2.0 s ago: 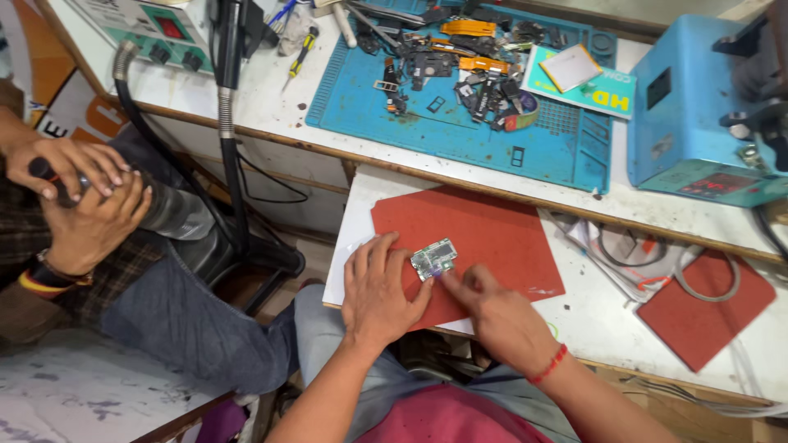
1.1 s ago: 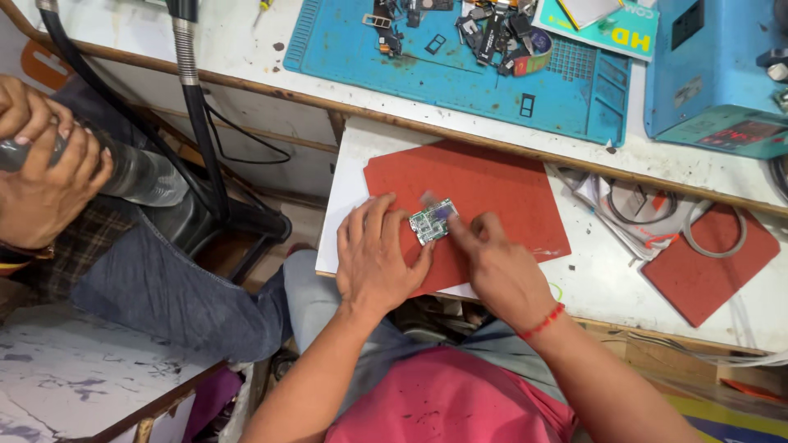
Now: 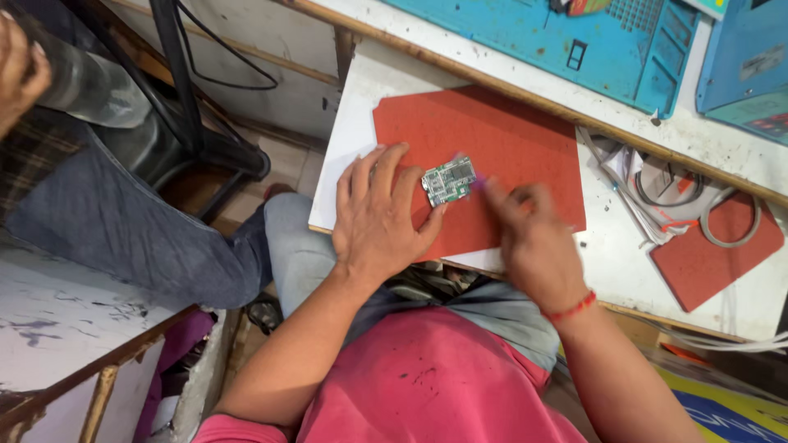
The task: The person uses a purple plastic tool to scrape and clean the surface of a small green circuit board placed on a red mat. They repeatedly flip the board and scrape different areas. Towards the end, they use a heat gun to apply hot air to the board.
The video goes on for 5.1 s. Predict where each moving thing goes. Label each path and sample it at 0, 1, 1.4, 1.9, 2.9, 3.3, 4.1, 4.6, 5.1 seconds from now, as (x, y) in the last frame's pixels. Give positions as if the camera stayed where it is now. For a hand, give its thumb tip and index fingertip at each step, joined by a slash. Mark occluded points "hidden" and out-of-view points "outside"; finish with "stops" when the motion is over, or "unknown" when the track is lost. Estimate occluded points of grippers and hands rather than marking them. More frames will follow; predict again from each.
purple toothbrush: (480, 185) (455, 202) (459, 191) (450, 197) (470, 177) (474, 176) (460, 176) (465, 204) (471, 192)
left hand: (438, 209)/(416, 174) (433, 208)/(412, 171) (437, 212)/(416, 173) (439, 215)/(415, 179) (440, 198)/(418, 162) (440, 200)/(416, 163) (437, 202)/(420, 158) (440, 203)/(421, 160) (436, 208)/(418, 164)
right hand: (508, 227)/(489, 188) (488, 239)/(469, 199) (492, 229)/(467, 182) (493, 226)/(466, 181) (507, 210)/(483, 167) (501, 217)/(475, 174) (489, 207)/(465, 169) (470, 226)/(460, 196) (491, 235)/(470, 196)

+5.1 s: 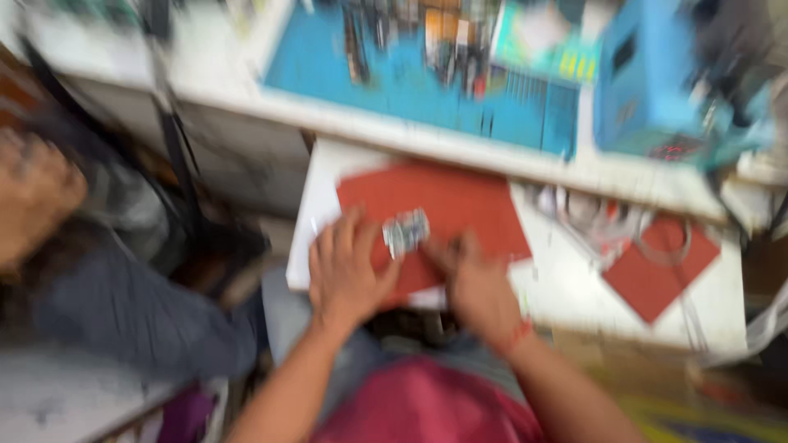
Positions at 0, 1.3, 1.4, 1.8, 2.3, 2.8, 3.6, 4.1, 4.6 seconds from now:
purple toothbrush: (425, 244) (432, 239) (427, 239) (418, 253) (424, 237) (423, 225) (396, 252) (412, 286) (386, 277)
left hand: (397, 261)/(376, 225) (396, 257)/(374, 227) (395, 259)/(374, 227) (394, 262)/(375, 228) (394, 252)/(373, 222) (399, 252)/(375, 219) (399, 264)/(404, 259) (391, 310)/(402, 288) (372, 314)/(378, 275)
right hand: (448, 279)/(425, 247) (453, 265)/(437, 237) (446, 270)/(432, 240) (452, 275)/(423, 247) (457, 263)/(428, 235) (451, 248)/(424, 223) (406, 301)/(403, 254) (434, 286)/(420, 275) (418, 244)/(415, 211)

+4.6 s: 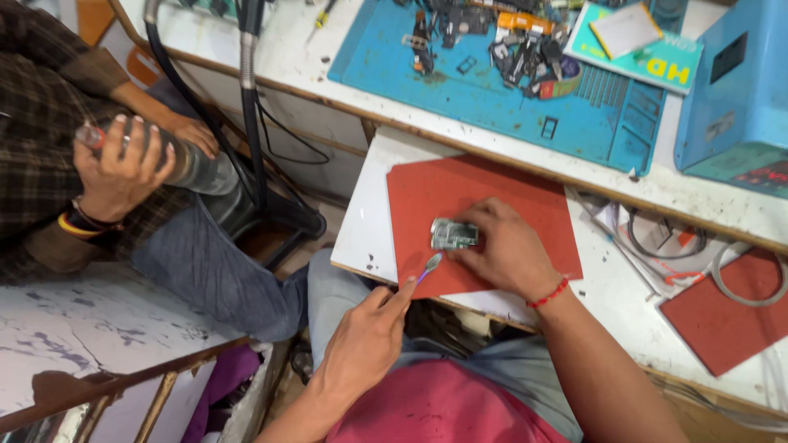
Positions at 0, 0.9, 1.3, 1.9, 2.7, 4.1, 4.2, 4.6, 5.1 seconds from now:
purple toothbrush: (417, 282) (427, 252) (431, 256) (427, 259) (442, 259) (429, 249) (429, 250) (426, 260) (422, 239)
left hand: (399, 314)/(410, 278) (408, 290)/(420, 248) (416, 293)/(431, 256) (403, 292)/(418, 253) (423, 281)/(437, 258) (409, 283)/(430, 255) (405, 277)/(424, 251) (401, 291)/(416, 258) (406, 277)/(414, 248)
right hand: (453, 254)/(455, 222) (464, 263)/(460, 230) (469, 255)/(465, 233) (471, 250)/(467, 230) (476, 246)/(473, 223) (470, 240)/(469, 219) stops

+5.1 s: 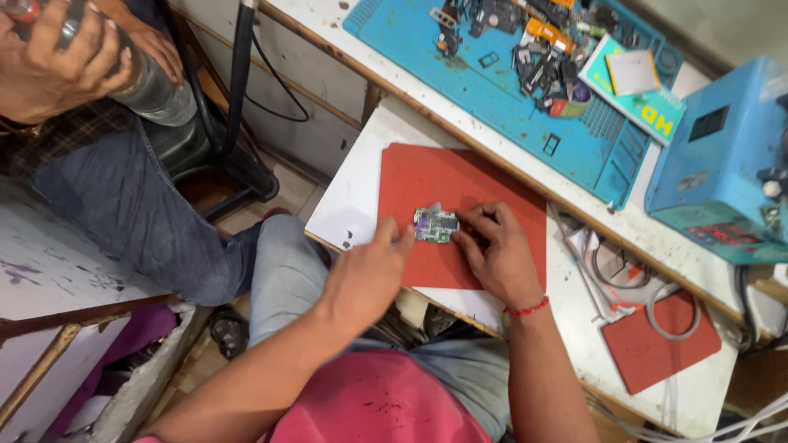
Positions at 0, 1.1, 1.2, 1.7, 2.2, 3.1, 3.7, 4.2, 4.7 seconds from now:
small green circuit board: (436, 225) (439, 227) (439, 231) (437, 235) (456, 210) (434, 208) (432, 208) (435, 222) (435, 215)
purple toothbrush: (415, 229) (410, 253) (407, 235) (415, 237) (434, 260) (497, 223) (463, 217) (453, 240) (459, 225)
left hand: (390, 265)/(403, 236) (381, 276)/(398, 242) (383, 266)/(401, 228) (391, 263)/(406, 237) (421, 268)/(433, 261) (430, 235)/(418, 196) (429, 235)/(419, 199) (426, 244)/(411, 210) (434, 241)/(420, 207)
right hand: (456, 238)/(457, 218) (459, 238)/(463, 217) (458, 241)/(462, 218) (456, 242)/(460, 221) (436, 285)/(434, 256) (494, 260)/(503, 215) (475, 251)/(466, 216) (458, 260)/(459, 232) (458, 251)/(465, 222)

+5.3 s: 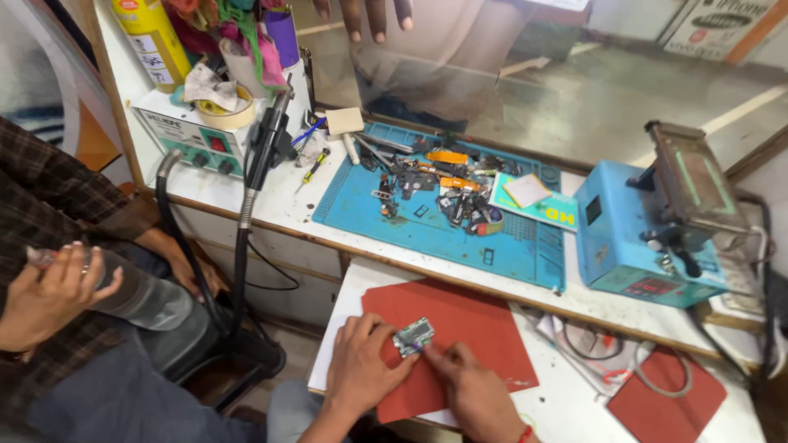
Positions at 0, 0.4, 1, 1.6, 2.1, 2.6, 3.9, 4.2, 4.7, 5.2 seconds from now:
purple toothbrush: (422, 348) (438, 354) (423, 359) (422, 349) (440, 338) (425, 360) (438, 366) (444, 339) (432, 365) (437, 356)
right hand: (462, 383)/(436, 355) (449, 386)/(439, 355) (457, 389)/(430, 353) (452, 373)/(427, 340) (462, 380)/(442, 345) (461, 380)/(436, 346) (459, 380)/(434, 345) (469, 383)/(446, 349) (465, 392)/(436, 356) (465, 383)/(441, 346)

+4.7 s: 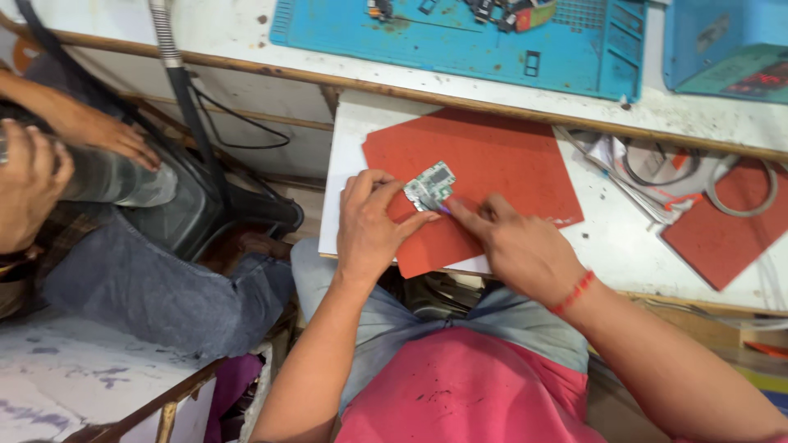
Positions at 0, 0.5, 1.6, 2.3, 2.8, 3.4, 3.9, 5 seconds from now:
purple toothbrush: (446, 209) (452, 198) (461, 185) (450, 206) (447, 198) (451, 178) (442, 181) (441, 207)
left hand: (433, 220)/(404, 187) (432, 217)/(408, 187) (427, 217)/(406, 193) (433, 220)/(408, 191) (434, 226)/(410, 204) (431, 222)/(408, 212) (420, 211)/(399, 184) (422, 212)/(406, 181)
right hand: (488, 233)/(451, 198) (488, 224)/(456, 185) (494, 221)/(471, 188) (492, 234)/(456, 189) (483, 228)/(450, 191) (481, 216)/(455, 181) (467, 215)/(441, 181) (480, 213)/(442, 183)

